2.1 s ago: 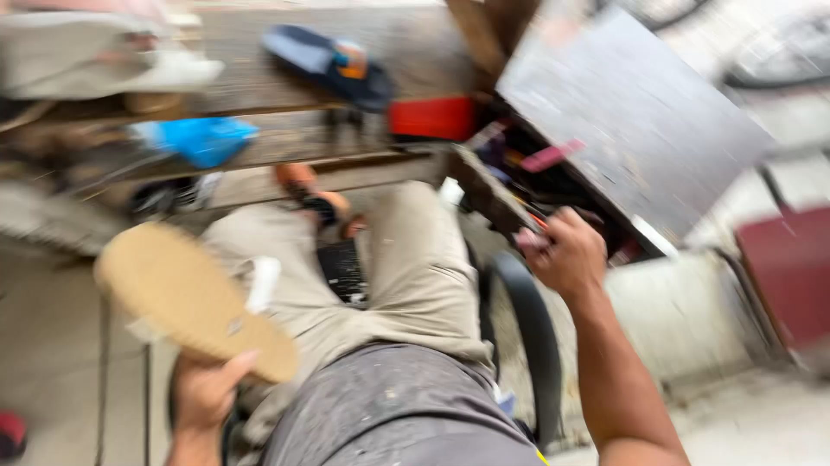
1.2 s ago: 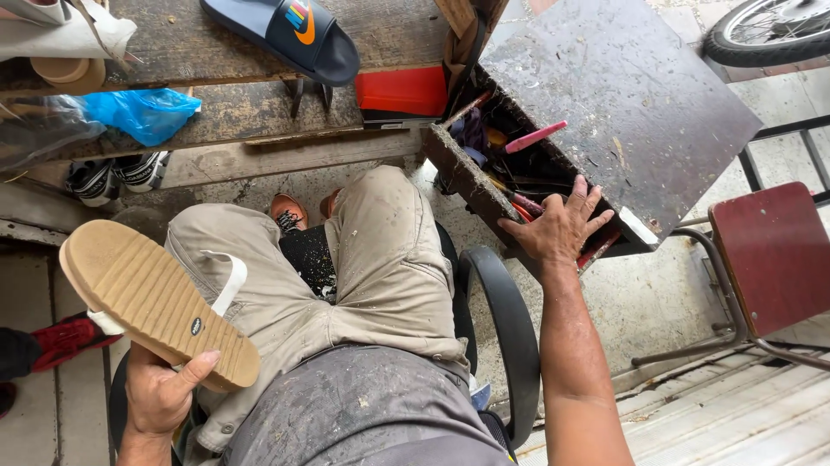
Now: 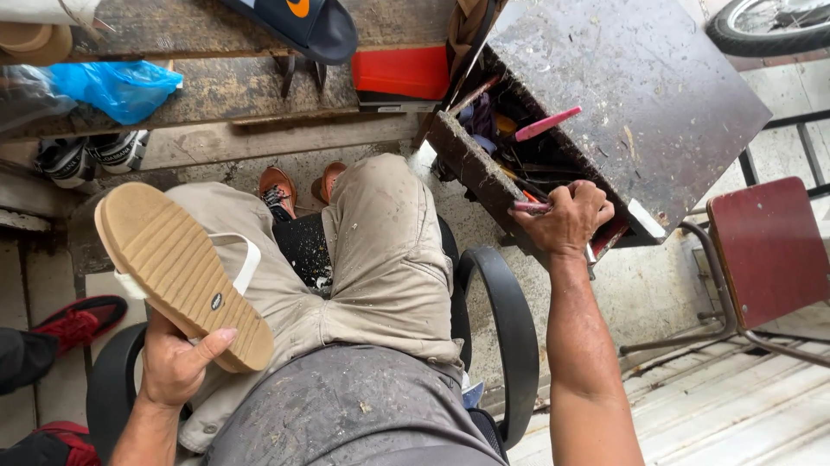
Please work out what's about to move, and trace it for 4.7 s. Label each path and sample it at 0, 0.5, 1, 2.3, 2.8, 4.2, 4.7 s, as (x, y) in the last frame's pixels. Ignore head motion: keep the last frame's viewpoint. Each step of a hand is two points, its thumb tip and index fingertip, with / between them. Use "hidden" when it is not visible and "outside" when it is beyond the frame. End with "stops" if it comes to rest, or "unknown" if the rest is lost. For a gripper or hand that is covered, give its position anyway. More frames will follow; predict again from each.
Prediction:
tan sandal with white straps: (183, 277) (175, 243) (147, 183) (177, 290) (104, 357) (86, 359) (110, 342)
knife with dark red handle: (533, 206) (535, 208) (558, 218) (548, 203) (369, 293) (277, 371) (197, 391)
left hand: (227, 330)/(191, 276) (221, 300)/(193, 240) (168, 245)/(175, 196) (139, 343)/(179, 293) (77, 413)/(124, 343) (69, 398)/(111, 313) (79, 386)/(114, 336)
right hand: (513, 210)/(550, 207) (516, 209)/(550, 207) (525, 207)/(563, 225) (535, 194)/(560, 208) (358, 286)/(371, 284) (265, 378)/(291, 369) (184, 396)/(193, 383)

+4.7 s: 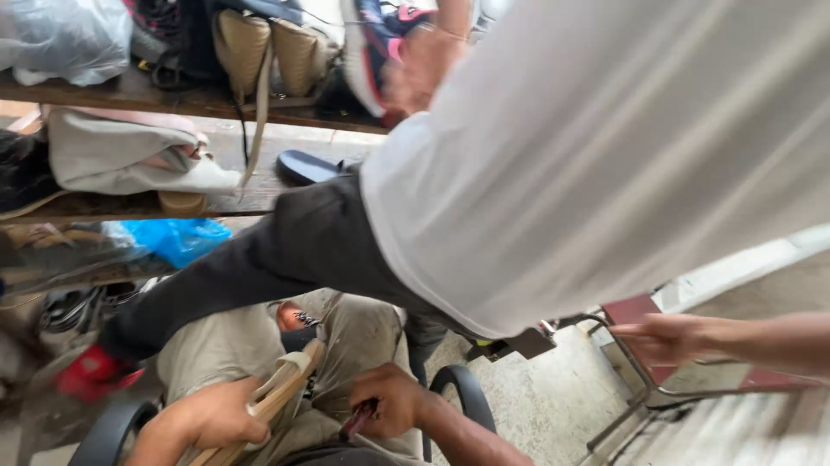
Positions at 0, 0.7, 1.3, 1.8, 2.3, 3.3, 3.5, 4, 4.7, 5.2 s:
tan sandal with white straps: (270, 403) (245, 404) (248, 387) (300, 336) (311, 348) (314, 343) (316, 339) (323, 337) (269, 353) (271, 344)
knife with dark red handle: (359, 418) (367, 338) (361, 326) (418, 340) (493, 323) (501, 279) (503, 279) (413, 358) (383, 374) (366, 360)
left hand: (257, 436)/(261, 405) (251, 423)/(249, 386) (243, 419)/(238, 400) (317, 357)/(290, 340) (331, 361)/(305, 359) (335, 373)/(315, 359) (333, 376)/(316, 362) (340, 376)/(327, 373) (312, 397)/(295, 413) (316, 384)/(306, 393)
right hand: (351, 423)/(354, 413) (351, 348)/(355, 342) (343, 335)/(360, 337) (403, 345)/(418, 347) (479, 328)/(487, 326) (501, 284)/(502, 278) (486, 285)/(488, 280) (400, 346)/(389, 353) (346, 382)/(356, 370) (328, 365)/(334, 357)

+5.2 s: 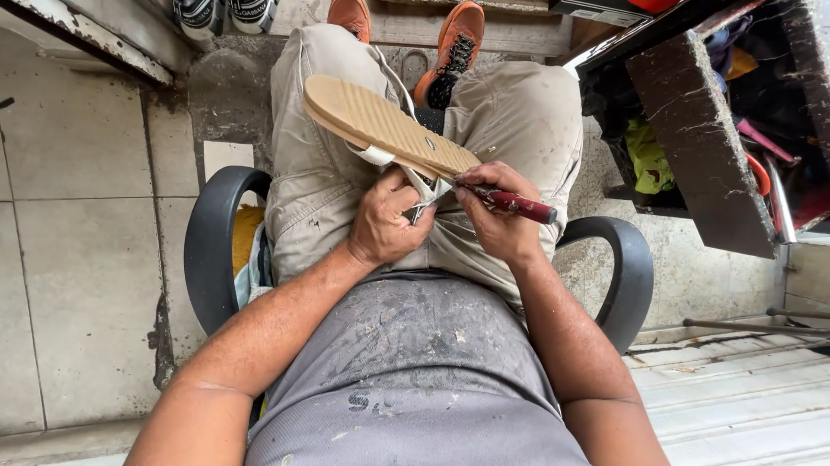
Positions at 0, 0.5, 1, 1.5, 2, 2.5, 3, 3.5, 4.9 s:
tan sandal with white straps: (389, 132) (385, 129) (395, 110) (477, 79) (464, 84) stops
knife with dark red handle: (507, 202) (501, 196) (514, 166) (524, 174) (519, 173) (507, 173) (517, 156) (506, 169) (502, 162)
left hand: (433, 203)/(419, 209) (426, 193)/(413, 199) (432, 179)/(422, 182) (442, 166)/(432, 166) (430, 168)/(415, 169) (427, 172)/(417, 167) (427, 172)/(421, 162) stops
right hand: (454, 188)/(466, 182) (451, 185)/(460, 181) (461, 163)/(476, 155) (479, 155)/(495, 154) (475, 157)/(489, 156) (463, 162)/(477, 158) (467, 152)/(480, 150) (456, 161)/(469, 156) (455, 157)/(471, 152)

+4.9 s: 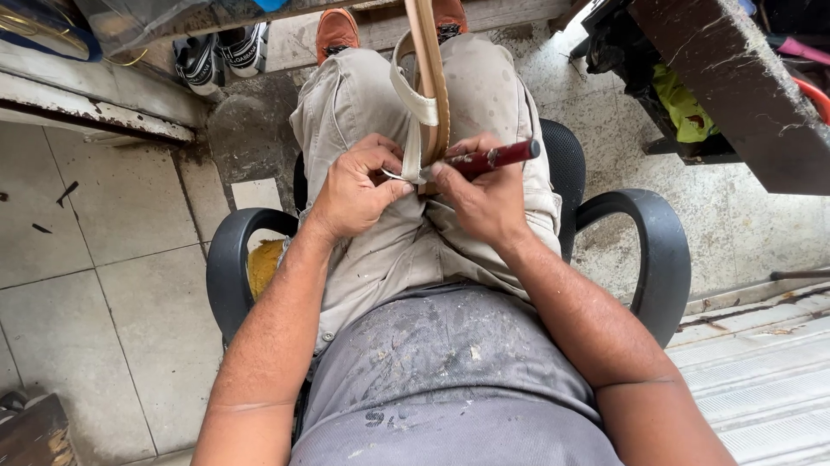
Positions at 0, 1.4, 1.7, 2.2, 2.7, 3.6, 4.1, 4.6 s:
tan sandal with white straps: (425, 93) (401, 108) (415, 214) (416, 213) (423, 212) stops
knife with dark red handle: (486, 159) (554, 208) (528, 233) (545, 226) (528, 226) (532, 249) (516, 256) (528, 232)
left hand: (415, 186)/(405, 175) (413, 157)/(397, 111) (438, 203)/(441, 184) (453, 203)/(465, 169) (457, 196)/(462, 161) stops
right hand: (436, 165)/(453, 155) (490, 206)/(503, 194) (474, 241)/(493, 225) (481, 231)/(502, 219) (461, 224)/(479, 216) (467, 227)/(474, 229) (461, 246)/(467, 247) (470, 230)/(485, 225)

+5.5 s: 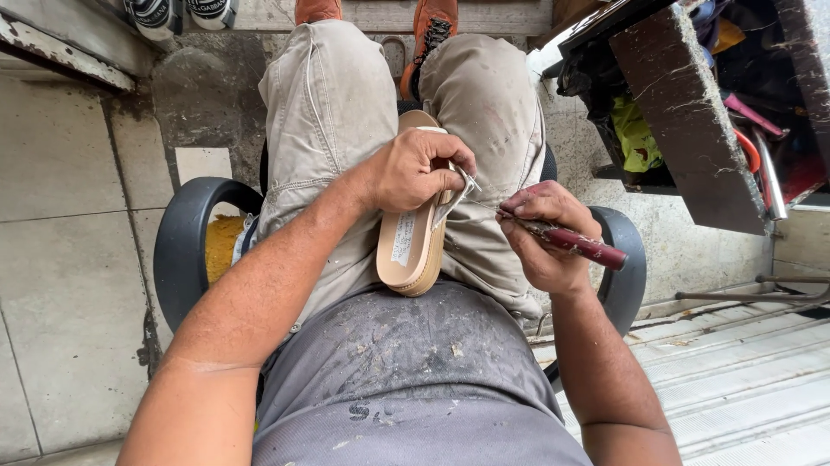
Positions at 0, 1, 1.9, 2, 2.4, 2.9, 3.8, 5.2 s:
knife with dark red handle: (564, 238) (519, 253) (527, 243) (516, 249) (515, 257) (529, 243) (552, 219) (533, 236)
left hand: (471, 185)/(472, 176) (478, 178)/(476, 173) (476, 173)/(475, 170) (476, 173)/(474, 169) (474, 173)/(473, 170) (473, 176)/(474, 171) (484, 171)/(484, 174) (483, 167)/(482, 165)
right hand: (497, 218)/(515, 216) (469, 237)/(476, 237) (479, 231)/(493, 225) (467, 241)/(484, 232) (463, 242)/(475, 237) (479, 225)/(486, 228) (503, 201)/(517, 201) (477, 226)/(490, 226)

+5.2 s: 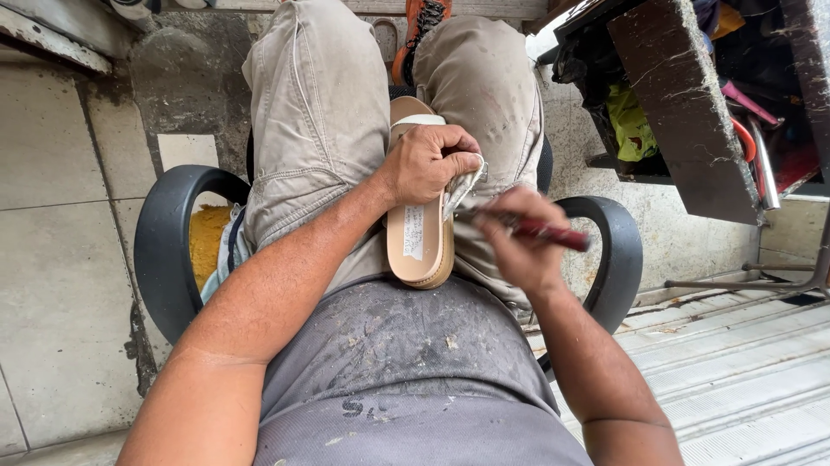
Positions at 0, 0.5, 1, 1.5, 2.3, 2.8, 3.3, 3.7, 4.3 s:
tan sandal with white straps: (421, 194) (422, 195) (404, 196) (401, 196) (417, 193) stops
knife with dark red handle: (532, 228) (505, 174) (451, 168) (446, 173) (510, 191) (517, 189) (512, 199) (509, 201) (554, 226)
left hand: (480, 156)/(479, 155) (443, 151)/(449, 141) (402, 202)/(374, 129) (387, 197)/(389, 144) (435, 173)/(428, 140) (439, 173)/(430, 147) (448, 173)/(437, 150) (454, 175)/(448, 149) (465, 194)/(463, 175)
right hand: (474, 218)/(488, 218) (447, 214)/(477, 205) (406, 197)/(435, 195) (406, 196)/(432, 196) (441, 223)/(460, 204) (446, 217)/(464, 204) (449, 217)/(462, 205) (449, 225)/(460, 211) (500, 222)/(520, 210)

